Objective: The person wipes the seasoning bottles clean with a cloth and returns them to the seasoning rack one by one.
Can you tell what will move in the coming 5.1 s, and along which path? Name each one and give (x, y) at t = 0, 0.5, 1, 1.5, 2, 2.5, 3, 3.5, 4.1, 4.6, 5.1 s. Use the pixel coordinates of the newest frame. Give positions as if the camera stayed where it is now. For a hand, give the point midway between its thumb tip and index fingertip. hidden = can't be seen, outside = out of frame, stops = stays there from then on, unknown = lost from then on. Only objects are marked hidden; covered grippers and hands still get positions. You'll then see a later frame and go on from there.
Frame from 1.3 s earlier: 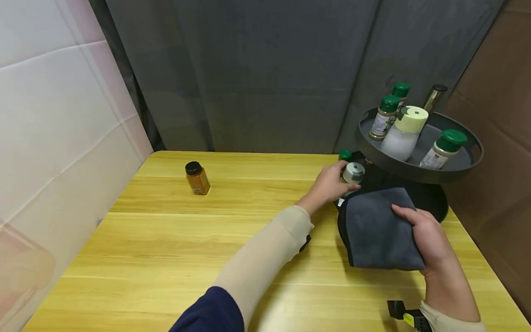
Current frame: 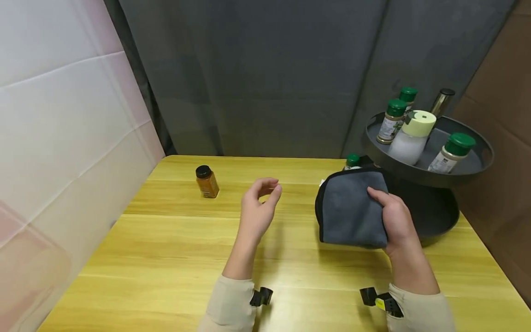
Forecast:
orange spice jar with black lid: (207, 183) (207, 183) (206, 180) (207, 180) (209, 181) (213, 171) (258, 180) (287, 212) (288, 210) (295, 206) (287, 191)
dark gray cloth: (352, 207) (348, 213) (348, 215) (344, 216) (342, 215) (343, 214) (343, 189) (307, 195) (304, 190) (302, 189) (304, 183)
left hand: (268, 182) (222, 179) (189, 177) (197, 181) (201, 180) (208, 170) (255, 182) (293, 217) (288, 211) (292, 212) (286, 197)
right hand: (354, 185) (349, 191) (347, 193) (342, 194) (340, 194) (342, 192) (340, 171) (286, 200) (281, 193) (286, 187) (285, 176)

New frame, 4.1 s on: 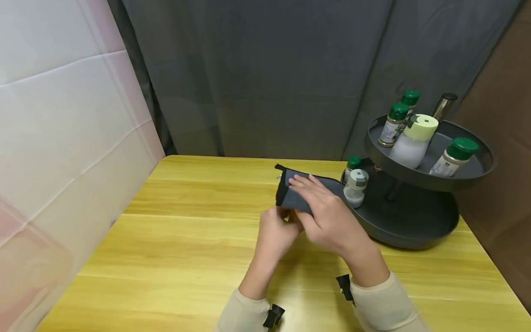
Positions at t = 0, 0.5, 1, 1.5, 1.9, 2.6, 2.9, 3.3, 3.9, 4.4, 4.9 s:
orange spice jar with black lid: (290, 211) (297, 208) (289, 192) (290, 185) (291, 179) (293, 183) (294, 195) (291, 195) (294, 200) (291, 200) (289, 197)
dark gray cloth: (305, 192) (303, 190) (306, 185) (307, 183) (307, 174) (315, 185) (304, 179) (306, 185) (305, 187) (306, 189) (296, 178)
left hand: (289, 212) (293, 214) (287, 198) (289, 190) (291, 183) (292, 190) (293, 200) (289, 201) (290, 206) (288, 205) (284, 189)
right hand: (283, 194) (287, 188) (287, 177) (292, 176) (293, 168) (297, 175) (289, 178) (289, 176) (284, 180) stops

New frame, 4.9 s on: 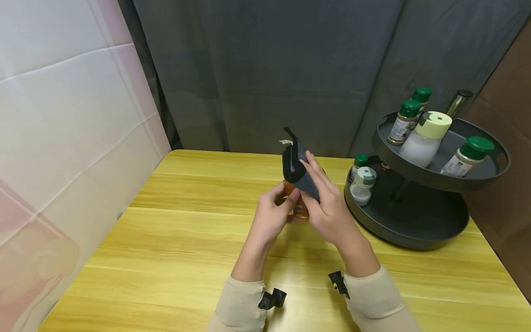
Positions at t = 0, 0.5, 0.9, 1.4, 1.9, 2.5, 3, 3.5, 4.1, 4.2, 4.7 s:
orange spice jar with black lid: (295, 195) (289, 182) (299, 189) (296, 187) (290, 186) (290, 186) (295, 188) (298, 194) (294, 190) stops
dark gray cloth: (303, 175) (309, 182) (318, 186) (313, 198) (308, 207) (309, 205) (315, 193) (316, 194) (315, 190) stops
left hand: (289, 186) (280, 175) (288, 182) (285, 183) (280, 182) (280, 182) (283, 183) (286, 188) (282, 184) stops
right hand: (289, 175) (290, 187) (298, 182) (297, 185) (293, 191) (292, 190) (297, 184) (300, 182) (296, 182) stops

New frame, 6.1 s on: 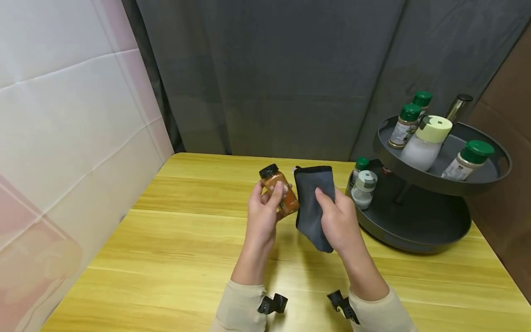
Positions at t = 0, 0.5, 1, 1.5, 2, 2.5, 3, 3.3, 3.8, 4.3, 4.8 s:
orange spice jar with black lid: (280, 192) (297, 194) (300, 197) (296, 194) (291, 191) (293, 193) (297, 194) (293, 191) (294, 193) stops
dark gray cloth: (314, 203) (317, 198) (320, 197) (315, 205) (305, 222) (312, 206) (317, 199) (307, 219) (309, 215) (317, 195) (316, 199)
left hand: (268, 179) (288, 188) (289, 191) (287, 187) (282, 184) (283, 186) stops
right hand: (303, 188) (299, 190) (303, 187) (299, 189) (293, 200) (295, 196) (301, 189) (295, 199) (296, 197) (301, 188) (298, 189)

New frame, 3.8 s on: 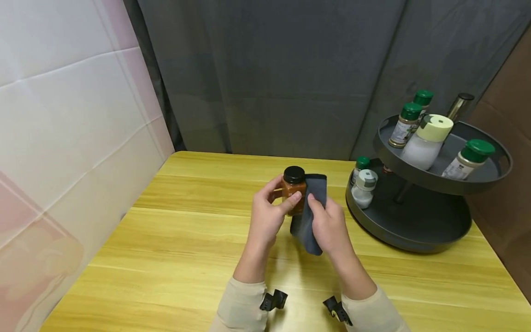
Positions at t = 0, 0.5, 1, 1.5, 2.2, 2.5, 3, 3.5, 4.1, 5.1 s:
orange spice jar with black lid: (294, 191) (296, 192) (296, 193) (295, 191) (296, 192) (290, 190) (290, 191) (294, 192) (282, 194) (299, 201)
dark gray cloth: (309, 213) (317, 193) (316, 197) (313, 209) (317, 204) (306, 225) (310, 208) (315, 205) (307, 220) (318, 204)
left hand: (285, 184) (287, 186) (286, 186) (286, 185) (285, 184) (280, 183) (280, 184) (283, 185) (270, 179) (285, 189)

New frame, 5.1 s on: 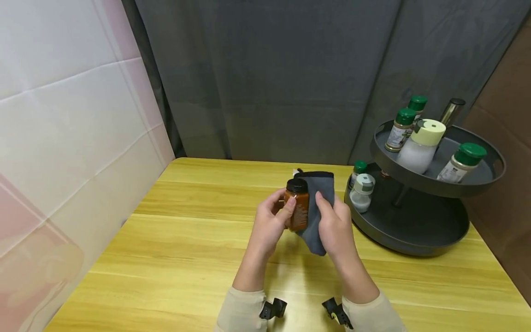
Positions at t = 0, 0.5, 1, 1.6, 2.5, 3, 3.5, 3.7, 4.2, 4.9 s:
orange spice jar with black lid: (297, 205) (290, 201) (290, 199) (290, 197) (292, 198) (289, 198) (288, 199) (288, 198) (294, 200) (293, 196)
dark gray cloth: (315, 207) (306, 225) (304, 226) (306, 221) (314, 207) (307, 225) (305, 223) (304, 228) (313, 209) (309, 222)
right hand: (300, 194) (293, 201) (292, 204) (292, 200) (298, 193) (292, 202) (290, 203) (289, 208) (299, 192) (294, 199)

